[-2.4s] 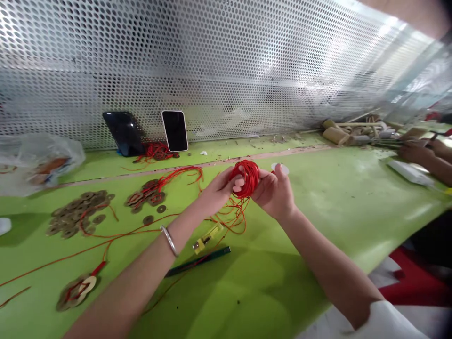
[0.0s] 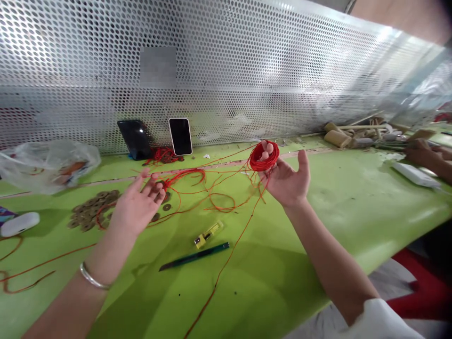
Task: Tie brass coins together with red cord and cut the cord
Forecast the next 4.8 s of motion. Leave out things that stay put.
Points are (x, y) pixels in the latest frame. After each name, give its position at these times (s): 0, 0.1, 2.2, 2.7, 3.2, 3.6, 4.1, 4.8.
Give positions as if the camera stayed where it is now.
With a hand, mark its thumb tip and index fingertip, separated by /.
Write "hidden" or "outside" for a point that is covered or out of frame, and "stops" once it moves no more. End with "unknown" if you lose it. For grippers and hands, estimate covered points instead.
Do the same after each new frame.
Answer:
coiled bundle of red cord: (264, 156) (265, 156) (296, 146) (298, 146) (259, 162) (242, 176) (242, 180) (241, 196)
right hand: (302, 149)/(276, 142) (301, 148)/(277, 141) (330, 147)/(316, 132) (332, 147)/(320, 133) (296, 150)/(267, 153) (276, 160)/(246, 172) (248, 180)/(246, 178) (238, 187)/(245, 202)

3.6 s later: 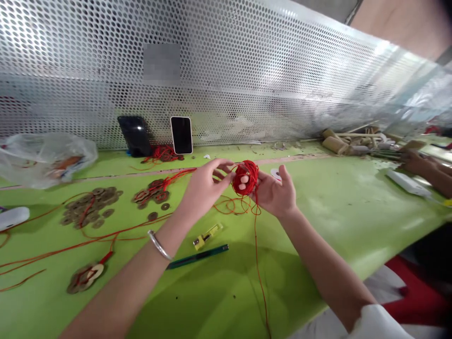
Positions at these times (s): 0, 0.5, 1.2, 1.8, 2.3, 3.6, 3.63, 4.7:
coiled bundle of red cord: (246, 177) (246, 181) (244, 197) (280, 167) (284, 167) (268, 171) (267, 171) (271, 170)
left hand: (235, 173)/(235, 165) (233, 183)/(236, 172) (238, 193)/(243, 184) (235, 216)/(239, 217) (170, 158)/(168, 157) (239, 206)/(241, 209) (244, 210)/(245, 212) (230, 276)/(240, 285)
right hand: (281, 162)/(250, 173) (252, 181)/(249, 179) (242, 188)/(248, 203) (287, 152)/(294, 165) (292, 151)/(299, 163) (275, 158)/(282, 167) stops

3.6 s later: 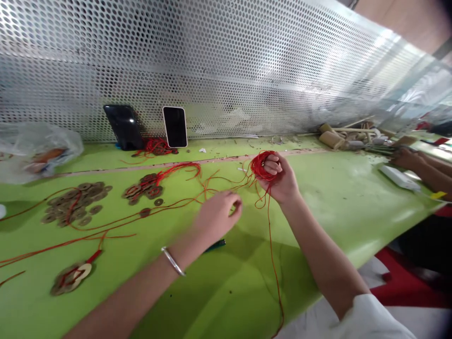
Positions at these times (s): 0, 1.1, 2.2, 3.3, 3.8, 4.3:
coiled bundle of red cord: (265, 166) (270, 164) (261, 169) (258, 171) (258, 171) (250, 177)
left hand: (241, 205)/(242, 207) (226, 275)/(236, 285) (172, 211)/(170, 217) (179, 209)/(176, 220) unknown
right hand: (274, 152)/(280, 161) (272, 154)/(279, 159) (268, 157)/(275, 163) (262, 158)/(269, 164) (264, 161)/(270, 165) (255, 164)/(261, 171)

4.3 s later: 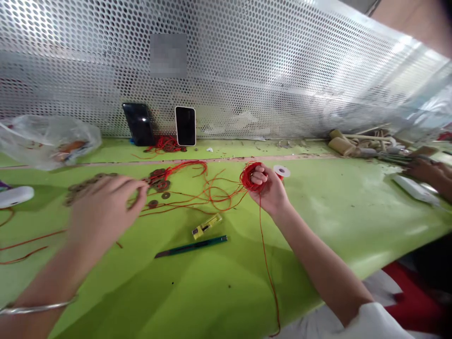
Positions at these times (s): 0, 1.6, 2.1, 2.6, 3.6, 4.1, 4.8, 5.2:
coiled bundle of red cord: (254, 176) (248, 179) (248, 179) (241, 186) (246, 180) (246, 182) (245, 183) (233, 204)
right hand: (259, 164)/(265, 171) (253, 169)/(257, 175) (253, 169)/(255, 175) (246, 173)/(248, 182) (251, 171)/(253, 176) (251, 171)/(252, 176) (250, 171)/(252, 177) (235, 190)/(242, 206)

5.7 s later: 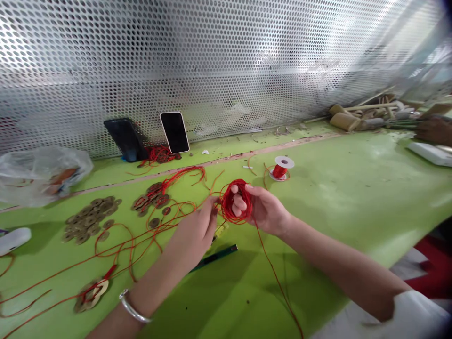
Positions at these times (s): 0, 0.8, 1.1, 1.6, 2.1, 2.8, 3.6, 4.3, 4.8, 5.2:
coiled bundle of red cord: (237, 202) (233, 198) (236, 193) (234, 196) (234, 199) (233, 199) (233, 199) (238, 207) (231, 208) (235, 196)
left hand: (214, 213)/(220, 205) (229, 216)/(229, 196) (199, 172)/(195, 162) (183, 148)/(174, 133) (183, 156)/(176, 143) (184, 156)/(176, 144) (185, 157)/(175, 143) (241, 205)/(238, 183) (226, 200)/(233, 199) (222, 199)/(229, 195)
right hand: (245, 187)/(235, 194) (239, 191)/(227, 192) (237, 184)/(234, 187) (236, 188)/(232, 195) (235, 191)/(231, 196) (234, 190)/(231, 197) (234, 190)/(231, 197) (236, 198)/(241, 208) (235, 196)/(234, 206) (241, 188)/(227, 185)

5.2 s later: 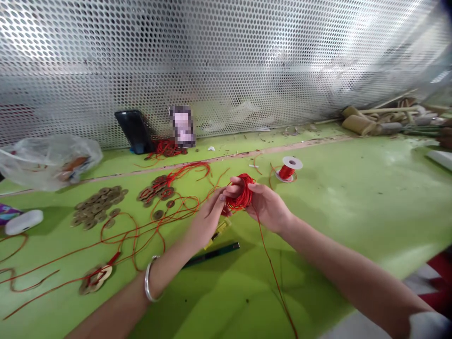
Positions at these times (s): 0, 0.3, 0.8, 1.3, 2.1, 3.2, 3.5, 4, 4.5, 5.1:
coiled bundle of red cord: (240, 192) (245, 185) (247, 180) (247, 181) (234, 208) (248, 181) (251, 179) (238, 210) (236, 202) (241, 197)
left hand: (226, 195)/(234, 191) (230, 204)/(230, 189) (233, 206)/(235, 211) (230, 207)/(232, 210) (224, 201)/(218, 211) (238, 218)/(245, 214) (224, 203)/(225, 202) (225, 202)/(218, 211) (225, 199)/(227, 186) (233, 208)/(236, 201)
right hand: (246, 184)/(232, 181) (253, 178)/(239, 174) (257, 174)/(243, 169) (257, 174)/(243, 168) (240, 182)/(215, 203) (254, 170)/(240, 167) (257, 169)/(244, 165) (239, 201)/(226, 208) (234, 198)/(233, 206) (242, 188)/(241, 195)

